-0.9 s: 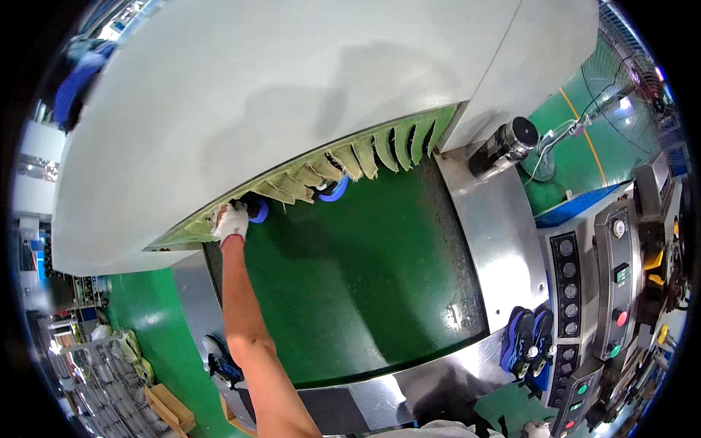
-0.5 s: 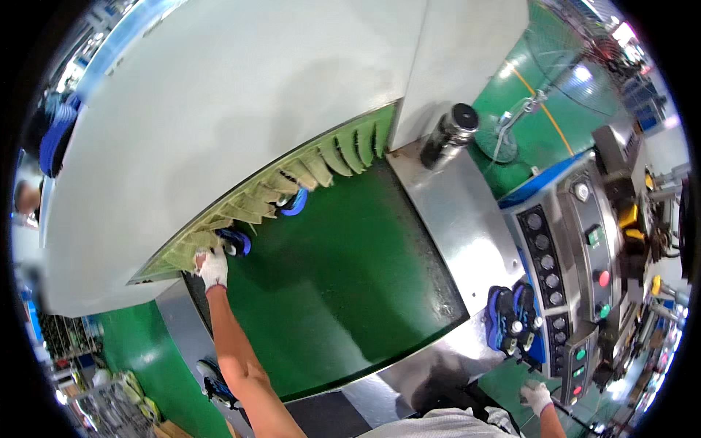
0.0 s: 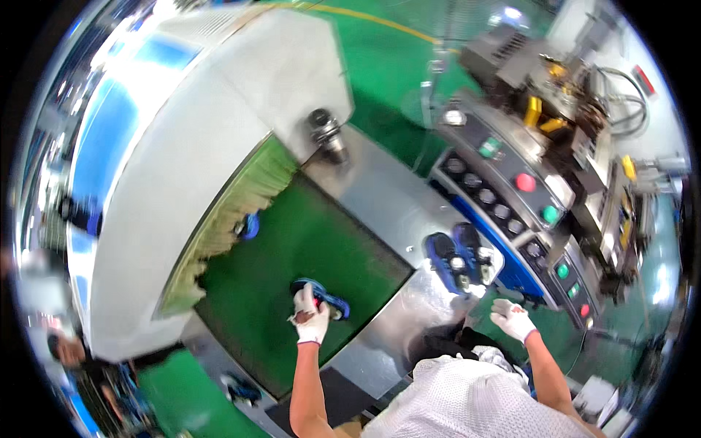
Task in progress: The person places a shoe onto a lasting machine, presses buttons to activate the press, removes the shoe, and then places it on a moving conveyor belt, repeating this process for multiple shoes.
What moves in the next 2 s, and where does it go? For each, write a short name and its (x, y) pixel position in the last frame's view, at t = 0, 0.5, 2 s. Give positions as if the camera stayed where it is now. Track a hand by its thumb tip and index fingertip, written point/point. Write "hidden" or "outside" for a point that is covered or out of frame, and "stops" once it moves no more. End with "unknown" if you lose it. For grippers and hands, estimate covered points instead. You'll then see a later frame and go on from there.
black and blue sneaker: (321, 299) (487, 258) (569, 275)
black and blue sneaker: hidden (636, 223) (624, 213)
left hand: (317, 303)/(311, 296) (482, 291)/(486, 283) (568, 281)/(573, 258)
right hand: (493, 317)/(497, 303) (488, 299)/(498, 267) (624, 208)/(619, 212)

